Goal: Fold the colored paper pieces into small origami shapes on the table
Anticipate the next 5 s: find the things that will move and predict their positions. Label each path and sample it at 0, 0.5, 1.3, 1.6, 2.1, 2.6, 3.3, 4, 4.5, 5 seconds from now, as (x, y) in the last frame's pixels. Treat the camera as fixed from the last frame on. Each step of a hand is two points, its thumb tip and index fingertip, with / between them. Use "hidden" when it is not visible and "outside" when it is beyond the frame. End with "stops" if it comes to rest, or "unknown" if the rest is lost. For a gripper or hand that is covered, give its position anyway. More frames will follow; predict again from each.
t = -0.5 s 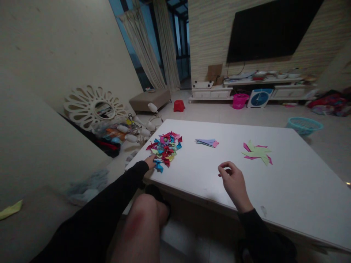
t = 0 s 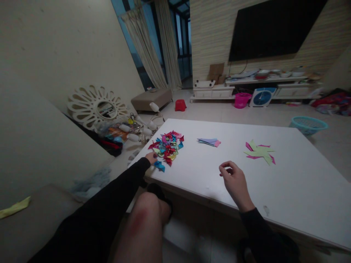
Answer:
red origami crane: (168, 161) (168, 161) (210, 177) (203, 175) (192, 170) (195, 177) stops
blue origami crane: (162, 168) (162, 168) (162, 168) (162, 168) (162, 168) (162, 168) (168, 170) (172, 168) (186, 174) (189, 178)
left hand: (157, 161)/(158, 158) (168, 162)/(168, 159) (206, 177)/(209, 172) (198, 172)/(202, 167) (186, 165)/(187, 160) (162, 170)/(163, 164) (164, 170)/(167, 168) (169, 169)/(171, 167) (186, 174)/(189, 171) (191, 176)/(193, 174)
right hand: (220, 166)/(221, 169) (219, 167)/(220, 170) (214, 175)/(214, 175) (206, 173)/(206, 175) (194, 172)/(193, 175) (197, 179)/(195, 178) (213, 183)/(211, 180) (221, 187)/(219, 185) (205, 182)/(201, 177) (196, 180)/(193, 178)

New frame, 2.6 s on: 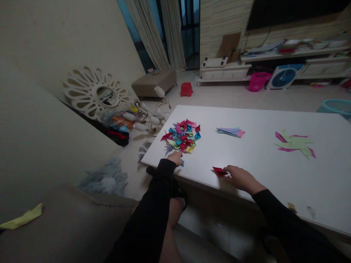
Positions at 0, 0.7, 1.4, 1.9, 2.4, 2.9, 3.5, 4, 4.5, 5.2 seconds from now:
blue origami crane: (182, 164) (187, 163) (192, 162) (215, 170) (220, 175) (222, 171) (230, 171) (233, 171) (235, 173) (235, 173)
blue origami crane: (176, 157) (176, 157) (176, 157) (176, 157) (176, 157) (176, 157) (176, 157) hidden hidden (225, 160)
left hand: (182, 164)/(182, 157) (183, 164)/(186, 161) (189, 163)/(191, 160) (214, 170)/(216, 166) (222, 174)/(223, 171) (221, 174)/(225, 172) (220, 161)/(218, 159) (193, 162)/(186, 160) unknown
right hand: (226, 176)/(222, 174) (248, 181)/(244, 177) (260, 187)/(255, 183) (242, 181)/(235, 175) (228, 178)/(223, 175) (229, 176)/(226, 176) (236, 174)/(234, 175) (240, 174)/(238, 175) (248, 175)/(246, 173) (242, 176)/(241, 175)

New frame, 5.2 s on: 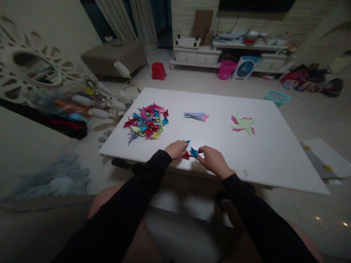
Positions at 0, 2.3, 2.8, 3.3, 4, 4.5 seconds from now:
yellow origami crane: (157, 135) (157, 135) (158, 135) (168, 135) (191, 147) (198, 145)
left hand: (185, 151)/(187, 149) (161, 139)/(159, 139) (161, 139)/(160, 140) (168, 139)/(168, 136) (189, 148)/(191, 145) (186, 145)/(189, 142)
right hand: (198, 155)/(199, 155) (197, 166)/(195, 160) (198, 164)/(196, 158) (199, 161)/(198, 155) (195, 154)/(193, 152) (204, 150)/(203, 150)

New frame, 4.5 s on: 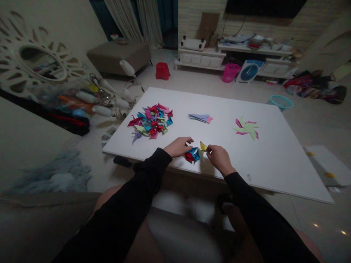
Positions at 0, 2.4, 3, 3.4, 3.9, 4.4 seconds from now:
yellow origami crane: (203, 147) (215, 152) stops
pink origami crane: (154, 135) (188, 145) (188, 146) (186, 146) (189, 150) (191, 149)
left hand: (191, 147)/(194, 143) (187, 151)/(187, 151) (187, 158)/(191, 151) (184, 159)/(189, 150) (190, 161)/(192, 154) (193, 165)/(195, 152)
right hand: (209, 152)/(207, 153) (207, 158)/(207, 158) (205, 159)/(205, 158) (206, 160)/(205, 159) (204, 163)/(204, 161) (205, 167)/(201, 160)

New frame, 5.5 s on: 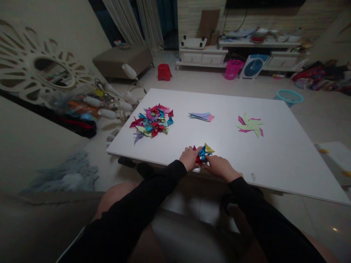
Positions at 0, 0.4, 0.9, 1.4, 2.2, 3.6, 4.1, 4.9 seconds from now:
light green origami crane: (165, 131) (165, 131) (167, 130) (176, 130) (208, 148) (212, 157) stops
red origami crane: hidden (155, 133) (155, 133) (155, 133) (155, 133) (155, 133) (154, 132) (195, 139)
left hand: (200, 167)/(201, 148) (175, 140)/(170, 133) (172, 140)/(171, 134) (179, 142)/(177, 139) (200, 163)/(210, 156) (195, 152)/(201, 146) (161, 139)/(157, 137) (195, 144)/(194, 146)
right hand: (204, 165)/(206, 161) (208, 168)/(209, 166) (209, 168)/(210, 165) (213, 163)/(214, 161) (216, 150)/(211, 150) (218, 163)/(215, 161) stops

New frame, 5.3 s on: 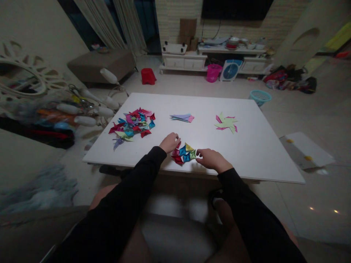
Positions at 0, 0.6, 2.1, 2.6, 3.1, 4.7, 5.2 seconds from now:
left hand: (180, 140)/(179, 141) (184, 142)/(183, 143) (178, 136)/(186, 148) (178, 139)/(184, 153) (178, 138)/(187, 154) (180, 139)/(184, 153) (171, 135)/(177, 126)
right hand: (197, 159)/(197, 156) (199, 159)/(198, 156) (158, 143)/(170, 155) (160, 141)/(171, 156) (161, 140)/(171, 155) unknown

